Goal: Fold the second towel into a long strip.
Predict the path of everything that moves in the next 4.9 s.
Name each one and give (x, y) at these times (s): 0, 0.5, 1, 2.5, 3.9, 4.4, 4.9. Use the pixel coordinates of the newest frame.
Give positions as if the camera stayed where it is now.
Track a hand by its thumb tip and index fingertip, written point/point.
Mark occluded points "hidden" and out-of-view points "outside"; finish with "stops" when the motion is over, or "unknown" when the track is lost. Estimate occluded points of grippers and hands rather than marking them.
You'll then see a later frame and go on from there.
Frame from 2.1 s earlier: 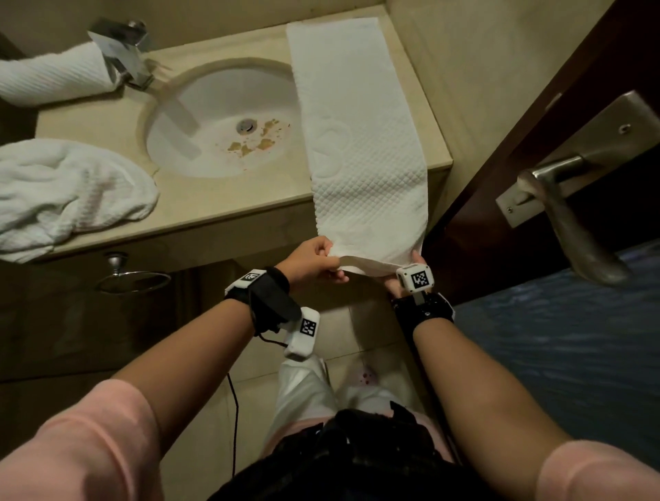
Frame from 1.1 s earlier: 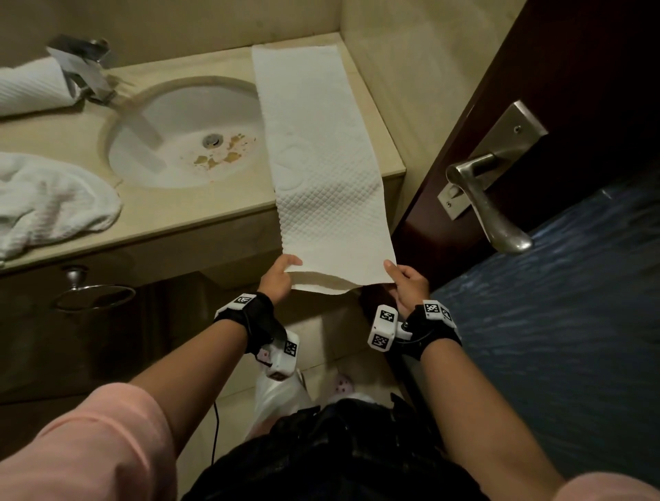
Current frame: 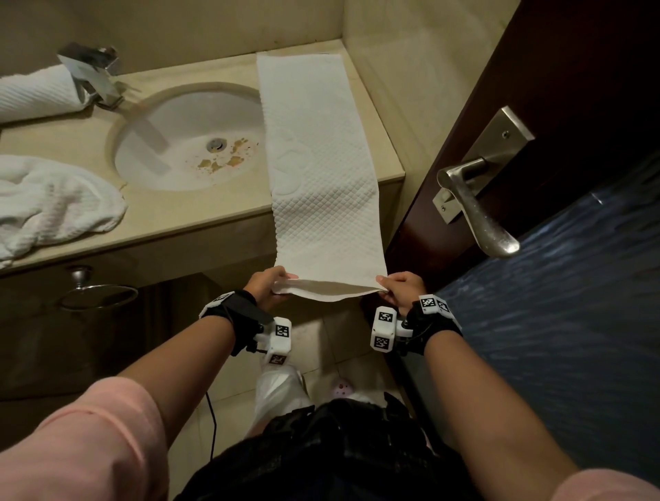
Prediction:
white textured towel: (321, 168) (318, 168) (315, 166) (318, 149) (309, 145) (307, 138) (308, 137)
left hand: (287, 278)/(297, 278) (283, 297)/(290, 281) (292, 276)/(281, 273) (287, 235)/(288, 234) (275, 205)/(273, 214) (271, 176)/(264, 189) (271, 144)/(266, 164)
right hand: (378, 277)/(385, 279) (375, 285)/(370, 285) (367, 282)/(364, 279) (364, 214)/(375, 204) (371, 193)/(368, 194) (366, 201)/(369, 205) (373, 182)/(396, 182)

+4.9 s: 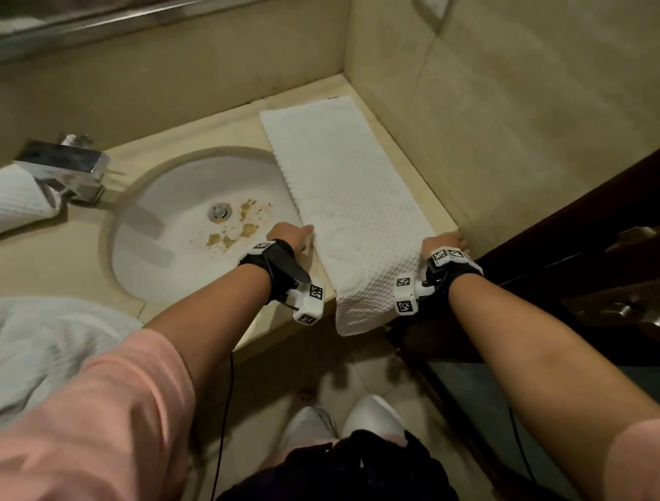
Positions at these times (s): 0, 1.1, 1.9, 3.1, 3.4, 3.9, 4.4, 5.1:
white textured towel: (351, 207) (348, 210) (348, 197) (334, 189) (331, 182) (338, 195) (334, 190) (358, 200)
left hand: (312, 223)/(306, 243) (277, 149)/(267, 155) (266, 125)/(260, 131) (239, 113)/(236, 122) (232, 117)/(241, 108) (256, 129)/(254, 123) (289, 169)/(284, 163) (335, 242)/(335, 244)
right hand: (434, 247)/(456, 241) (363, 123)/(371, 130) (354, 107)/(355, 106) (326, 85)/(334, 88) (335, 86)/(329, 76) (326, 115)/(320, 103) (402, 187)/(398, 181) (422, 244)/(437, 243)

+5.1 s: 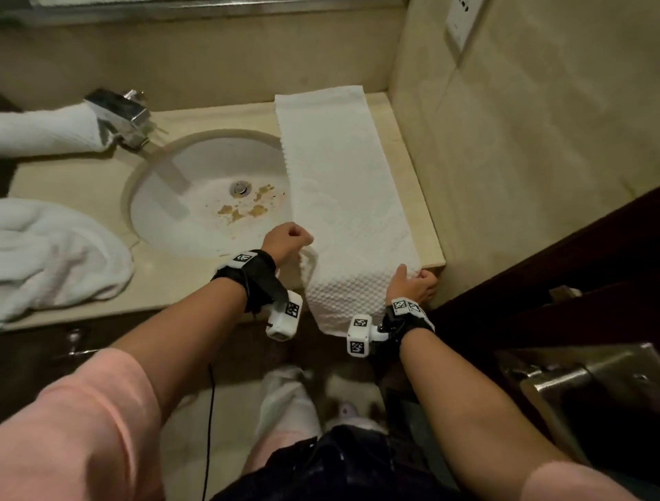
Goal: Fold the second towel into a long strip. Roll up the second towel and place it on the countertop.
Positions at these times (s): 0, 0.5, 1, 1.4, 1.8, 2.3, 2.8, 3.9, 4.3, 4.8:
white textured towel: (345, 207) (346, 211) (345, 209) (339, 221) (326, 244) (316, 261) (324, 279) (323, 283) (320, 287) (322, 273)
left hand: (310, 238)/(309, 240) (298, 308)/(302, 312) (333, 311)/(324, 297) (313, 301)/(317, 303) (307, 331)/(309, 334) (284, 364)/(280, 364) (267, 389)/(270, 388) (278, 396)/(280, 392) (279, 385)/(285, 384) (259, 387)/(260, 384)
right hand: (400, 267)/(418, 272) (400, 283)/(411, 280) (398, 300)/(409, 301) (394, 314)/(403, 317) (388, 314)/(391, 325) (371, 355)/(373, 363) (388, 385)/(386, 382) (381, 410)/(383, 404) (388, 409)/(396, 413) (385, 400)/(381, 399)

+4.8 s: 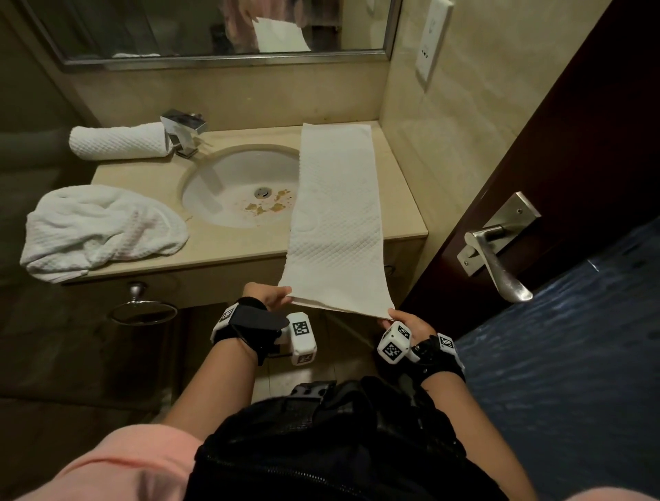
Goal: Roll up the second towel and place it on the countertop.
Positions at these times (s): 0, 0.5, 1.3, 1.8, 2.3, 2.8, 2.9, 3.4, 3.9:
left hand: (293, 294)/(293, 296) (274, 302)/(282, 293) (284, 282)/(282, 291) (282, 292)/(286, 296) (278, 282)/(285, 287) (289, 283)/(286, 282) (289, 290)/(286, 281) (289, 286)/(284, 280) (292, 278)/(285, 282)
right hand: (385, 313)/(383, 317) (389, 310)/(381, 305) (382, 300)/(384, 298) (375, 298)/(386, 310) (376, 307)/(385, 303) (374, 290)/(374, 295) (378, 290)/(376, 293) (375, 294)/(376, 290) (368, 290)/(370, 297)

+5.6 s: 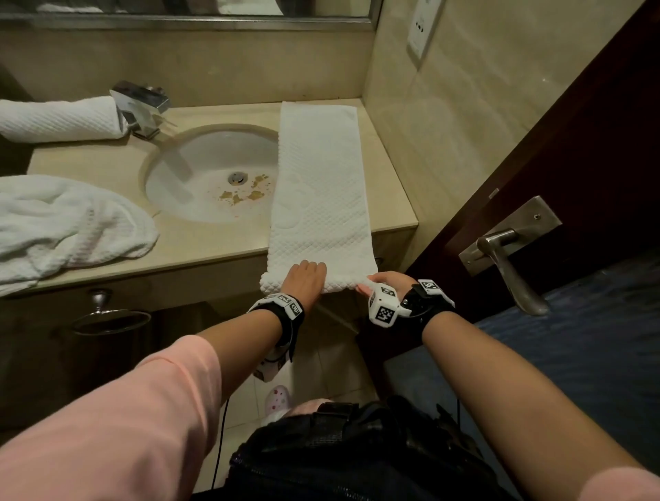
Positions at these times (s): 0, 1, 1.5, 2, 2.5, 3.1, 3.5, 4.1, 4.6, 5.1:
white textured towel: (321, 201) (320, 198) (319, 196) (319, 195) (319, 197) (317, 196) (317, 191) stops
left hand: (311, 279)/(317, 274) (316, 276)/(316, 258) (324, 280)/(315, 269) (324, 280)/(319, 259) (304, 265)/(311, 262) (310, 267)/(309, 263) (313, 264)/(313, 250) (317, 272)/(309, 244) (307, 282)/(311, 243) (305, 262)/(305, 249)
right hand: (369, 280)/(363, 283) (340, 269)/(341, 264) (336, 293)/(340, 271) (341, 270)/(340, 265) (336, 272)/(332, 260) (332, 268)/(331, 265) (330, 260)/(331, 249) (337, 264)/(334, 264) (329, 269)/(330, 259) (324, 260)/(326, 243)

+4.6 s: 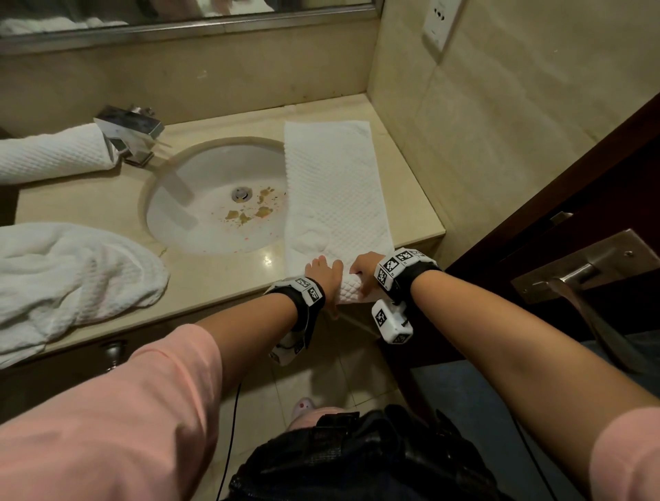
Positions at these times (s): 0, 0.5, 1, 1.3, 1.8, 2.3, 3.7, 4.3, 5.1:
white textured towel: (336, 212) (335, 209) (334, 209) (335, 209) (338, 213) (337, 214) (341, 202) stops
left hand: (335, 313)/(334, 268) (331, 292)/(328, 275) (331, 295)/(335, 262) (332, 278)/(332, 268) (341, 280)/(331, 273) (348, 277)/(337, 262) (332, 269)/(336, 246) (336, 263)/(335, 234) (336, 251)/(337, 231)
right hand: (358, 298)/(357, 286) (353, 290)/(352, 269) (357, 273)/(353, 267) (360, 274)/(355, 269) (356, 283)/(352, 262) (357, 267)/(352, 261) (357, 270)/(359, 247) (360, 237)/(356, 236) (375, 249)/(355, 220)

